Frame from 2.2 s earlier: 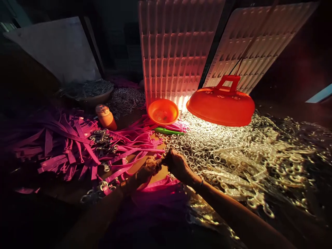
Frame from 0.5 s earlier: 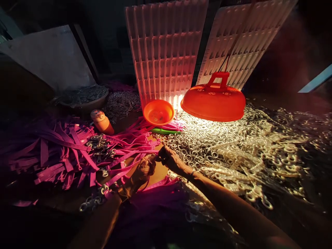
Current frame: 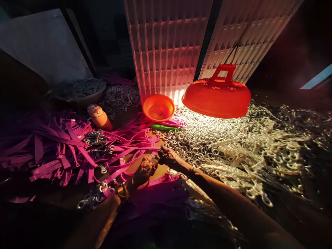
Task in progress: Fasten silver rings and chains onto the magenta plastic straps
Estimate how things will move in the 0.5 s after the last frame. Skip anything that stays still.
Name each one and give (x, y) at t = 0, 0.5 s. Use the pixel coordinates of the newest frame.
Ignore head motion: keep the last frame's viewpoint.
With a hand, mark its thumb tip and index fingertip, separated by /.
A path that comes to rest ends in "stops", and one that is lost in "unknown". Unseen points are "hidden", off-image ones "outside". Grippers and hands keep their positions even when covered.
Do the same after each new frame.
small silver ring: (160, 154) (167, 175)
right hand: (161, 157)/(161, 157) (166, 188)/(165, 177)

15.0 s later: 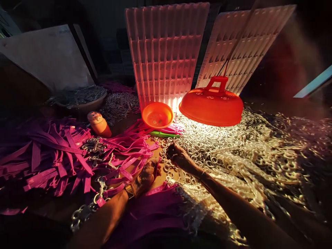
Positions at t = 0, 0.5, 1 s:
small silver ring: (169, 152) (164, 163) (163, 164)
right hand: (169, 152)/(170, 151) (165, 164)/(166, 162) (165, 166)/(165, 163)

